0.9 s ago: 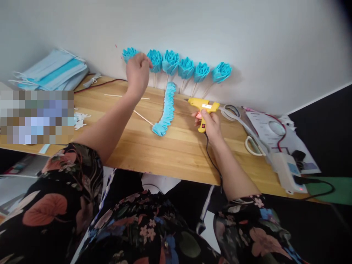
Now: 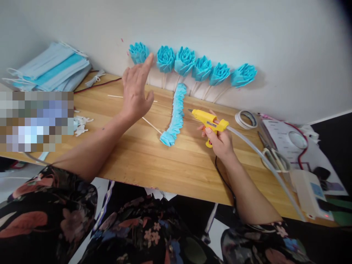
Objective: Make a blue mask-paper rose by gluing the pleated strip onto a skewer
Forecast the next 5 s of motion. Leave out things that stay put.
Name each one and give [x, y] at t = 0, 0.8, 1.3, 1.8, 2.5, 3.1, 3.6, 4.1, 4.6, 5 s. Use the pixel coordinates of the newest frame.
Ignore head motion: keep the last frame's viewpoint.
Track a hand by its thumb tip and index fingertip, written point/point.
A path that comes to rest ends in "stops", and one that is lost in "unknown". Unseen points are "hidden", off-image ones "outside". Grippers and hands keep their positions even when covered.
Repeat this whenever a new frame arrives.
yellow hot glue gun: [211, 122] [214, 120] [215, 120] [224, 118] [216, 120] [215, 121] [217, 119] [219, 119] [248, 111] [245, 113]
left hand: [153, 89]/[157, 66] [137, 92]/[139, 95] [146, 89]/[148, 83] [148, 92]/[151, 96] [143, 89]/[147, 89] [146, 103]/[148, 105] [145, 102]/[149, 106] [156, 100]/[160, 97] [152, 89]/[152, 84] [152, 84]/[148, 91]
right hand: [205, 127]/[199, 130] [208, 126]/[201, 129] [209, 125]/[202, 128] [216, 123]/[208, 124] [211, 125]/[203, 126] [209, 126]/[202, 127] [211, 124]/[205, 123] [213, 124]/[206, 124] [249, 112]/[235, 117] [249, 111]/[237, 115]

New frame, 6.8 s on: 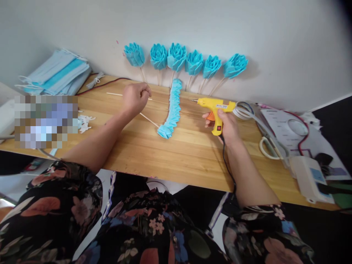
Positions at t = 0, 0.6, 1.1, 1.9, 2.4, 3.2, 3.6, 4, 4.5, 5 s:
yellow hot glue gun: [217, 109] [220, 107] [220, 106] [220, 106] [231, 103] [228, 104] stops
blue pleated strip on a skewer: [174, 112] [174, 112] [174, 112] [174, 112] [174, 112] [174, 109] [174, 108] [174, 106] [174, 119] [172, 118]
left hand: [144, 93]/[149, 96] [145, 90]/[147, 71] [150, 83]/[160, 75] [145, 95]/[150, 80] [143, 112]/[151, 103] [151, 116]/[149, 118] [152, 115]/[150, 117] [151, 114]/[150, 115] [150, 124]/[148, 124] [147, 121]/[146, 122]
right hand: [219, 105]/[209, 113] [222, 104]/[213, 111] [221, 106]/[214, 109] [222, 103]/[214, 110] [235, 100]/[225, 105] [231, 103]/[222, 106] stops

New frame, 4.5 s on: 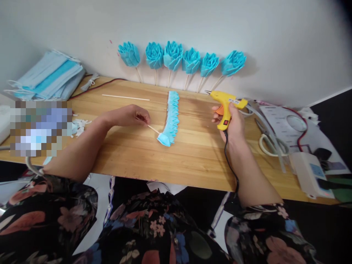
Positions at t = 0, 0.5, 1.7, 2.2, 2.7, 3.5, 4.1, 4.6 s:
left hand: [148, 126]/[147, 126] [145, 123]/[144, 124] [153, 113]/[154, 113] [175, 96]/[175, 89] [157, 108]/[162, 105] [151, 127]/[147, 128] stops

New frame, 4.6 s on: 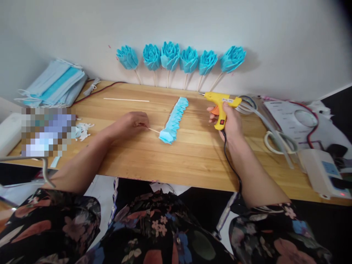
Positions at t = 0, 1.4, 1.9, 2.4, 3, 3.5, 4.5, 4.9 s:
yellow hot glue gun: [222, 103] [202, 96] [195, 117] [191, 128] [190, 130] [202, 121] [214, 109] [209, 112]
right hand: [224, 99]/[215, 106] [200, 94]/[196, 106] [194, 118]/[190, 125] [190, 133]/[189, 140] [189, 136]/[188, 142] [203, 124]/[197, 129] [216, 110]/[207, 117] [210, 113]/[204, 122]

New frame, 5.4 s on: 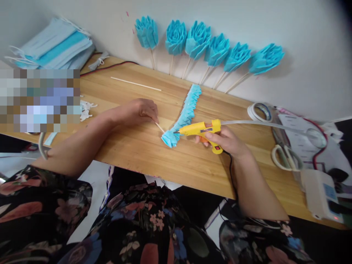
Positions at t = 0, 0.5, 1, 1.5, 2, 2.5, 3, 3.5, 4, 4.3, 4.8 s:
yellow hot glue gun: [203, 130] [213, 124] [215, 121] [217, 119] [216, 118] [215, 116] [219, 112] [218, 103] [219, 103] [217, 104] [221, 98]
right hand: [202, 134]/[197, 140] [214, 127]/[205, 134] [215, 124]/[207, 133] [216, 120]/[208, 129] [215, 118]/[207, 127] [216, 116]/[207, 125] [219, 108]/[207, 118] [217, 101]/[208, 113] [219, 101]/[208, 113] [218, 101]/[206, 112] [220, 95]/[208, 107]

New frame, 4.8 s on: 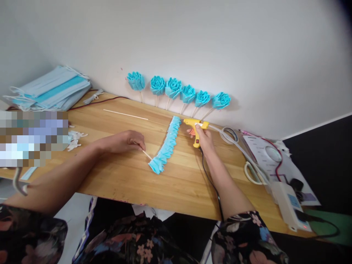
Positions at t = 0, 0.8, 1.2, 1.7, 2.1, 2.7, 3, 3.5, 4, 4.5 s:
yellow hot glue gun: [196, 126] [199, 128] [207, 127] [212, 128] [220, 142] [224, 149] stops
blue pleated strip on a skewer: [169, 146] [168, 147] [168, 147] [168, 146] [169, 145] [168, 145] [168, 145] [172, 135] stops
left hand: [145, 148]/[144, 153] [143, 152]/[140, 153] [143, 153]/[140, 153] [143, 150]/[140, 152] [144, 150]/[141, 151] [144, 150]/[141, 150] [144, 149]/[142, 150] [152, 138]/[152, 136] unknown
right hand: [195, 124]/[188, 132] [198, 127]/[196, 131] [208, 125]/[202, 130] [214, 124]/[208, 130] [220, 136]/[215, 140] [201, 156]/[198, 146] [199, 157]/[197, 147] [196, 158]/[196, 146] [193, 171]/[192, 157] [196, 155]/[195, 155]

